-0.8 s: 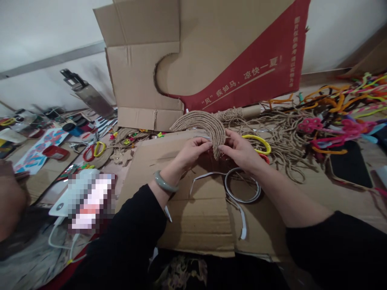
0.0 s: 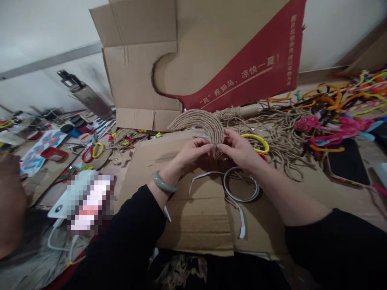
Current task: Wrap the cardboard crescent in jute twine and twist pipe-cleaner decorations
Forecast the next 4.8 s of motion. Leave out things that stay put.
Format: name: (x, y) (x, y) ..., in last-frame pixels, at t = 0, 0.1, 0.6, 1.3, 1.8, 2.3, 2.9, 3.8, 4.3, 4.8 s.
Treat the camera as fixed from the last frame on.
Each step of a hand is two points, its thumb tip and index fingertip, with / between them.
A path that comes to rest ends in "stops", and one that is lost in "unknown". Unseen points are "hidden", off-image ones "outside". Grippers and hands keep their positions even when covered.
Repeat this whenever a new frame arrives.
twine-wrapped cardboard crescent: (205, 120) (205, 120) (205, 120) (205, 120) (205, 120) (207, 119) (205, 120) (204, 118) (206, 117) (208, 112)

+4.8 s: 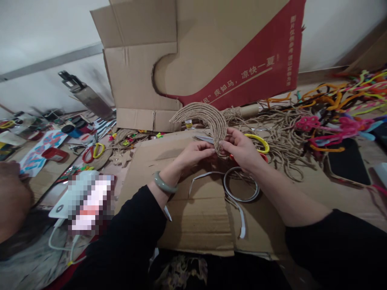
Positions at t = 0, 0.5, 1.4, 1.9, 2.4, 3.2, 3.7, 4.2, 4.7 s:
twine-wrapped cardboard crescent: (208, 113) (209, 113) (215, 128) (216, 135) (218, 134) (221, 141) (217, 123) (215, 128) (203, 132)
left hand: (220, 152)/(216, 154) (221, 155)/(215, 159) (221, 153)/(213, 160) (206, 134)/(208, 142) (201, 130)/(203, 139) (198, 130)/(201, 137) (196, 131)/(195, 133) (199, 132)/(196, 135) (186, 146)/(183, 147)
right hand: (217, 143)/(218, 132) (219, 139)/(218, 135) (219, 141)/(220, 139) (218, 141)/(216, 141) (221, 139)/(219, 138) (220, 144)/(219, 144) (240, 122)/(233, 126) (231, 130)/(230, 128) (227, 131)/(227, 131)

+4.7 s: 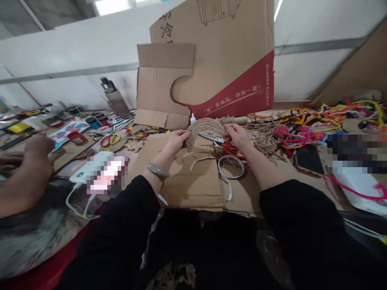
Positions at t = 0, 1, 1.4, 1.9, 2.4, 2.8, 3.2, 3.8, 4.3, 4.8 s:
twine-wrapped cardboard crescent: (206, 125) (194, 122) (189, 120) (191, 117) (192, 115) (201, 114) (188, 104) (198, 112) (208, 122) (216, 128)
short white tape backing strip: (162, 200) (149, 242) (142, 268) hidden hidden hidden hidden hidden hidden hidden
right hand: (223, 126)/(223, 128) (159, 209)/(160, 208) (142, 266)/(144, 250) (205, 205)/(202, 183) (196, 209)/(189, 205) (195, 213)/(189, 214) (187, 139)/(191, 136) (195, 142)/(194, 136) (215, 126)/(212, 132) (198, 139)/(204, 146)

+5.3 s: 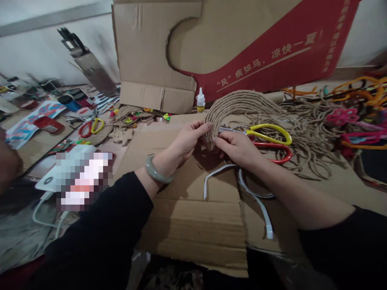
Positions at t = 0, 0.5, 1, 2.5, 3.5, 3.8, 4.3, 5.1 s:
twine-wrapped cardboard crescent: (237, 102) (234, 96) (231, 93) (232, 95) (239, 115) (227, 109) (224, 112) (205, 146)
left hand: (214, 122)/(212, 128) (217, 125)/(213, 129) (216, 124)/(212, 128) (217, 125)/(214, 129) (223, 133)/(221, 136) (212, 125)/(212, 124) (214, 127)/(210, 128) (224, 136)/(220, 132)
right hand: (212, 139)/(216, 149) (215, 133)/(218, 148) (213, 136)/(217, 147) (213, 137)/(219, 149) (223, 126)/(227, 138) (233, 119)/(234, 124) (244, 111)/(243, 121) (218, 131)/(224, 144)

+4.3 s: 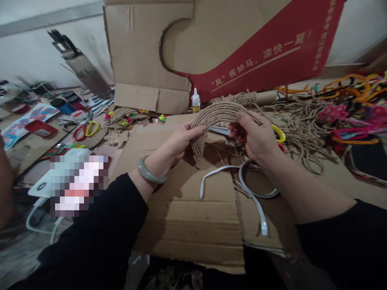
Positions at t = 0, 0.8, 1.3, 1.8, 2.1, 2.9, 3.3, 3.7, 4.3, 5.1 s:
twine-wrapped cardboard crescent: (218, 112) (201, 147) stops
left hand: (208, 127)/(205, 128) (218, 136)/(215, 132) (218, 139)/(211, 129) stops
right hand: (237, 111)/(237, 120) (213, 131)/(219, 144) (212, 131)/(219, 142) (227, 115)/(224, 134) (228, 113)/(226, 132) (231, 116)/(231, 116) (227, 116)/(227, 124) (213, 133)/(217, 139) (215, 133)/(218, 138) (221, 122)/(223, 133)

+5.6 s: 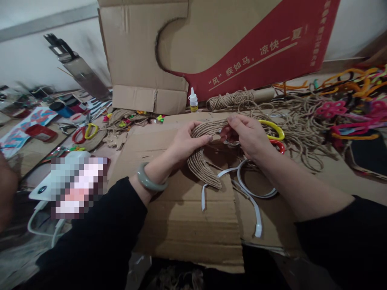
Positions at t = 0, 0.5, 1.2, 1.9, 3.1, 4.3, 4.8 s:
twine-wrapped cardboard crescent: (197, 145) (196, 144) (197, 145) (197, 145) (197, 150) (198, 130) (208, 115)
left hand: (213, 136)/(207, 127) (214, 136)/(208, 129) (215, 137)/(209, 128) (214, 136)/(208, 128) (213, 140)/(210, 132) (209, 118)/(203, 114) (224, 90)/(218, 88)
right hand: (224, 114)/(224, 129) (217, 122)/(220, 134) (212, 128)/(218, 140) (211, 130)/(217, 140) (246, 219)/(227, 222) (180, 184)/(165, 173) (167, 192)/(171, 163)

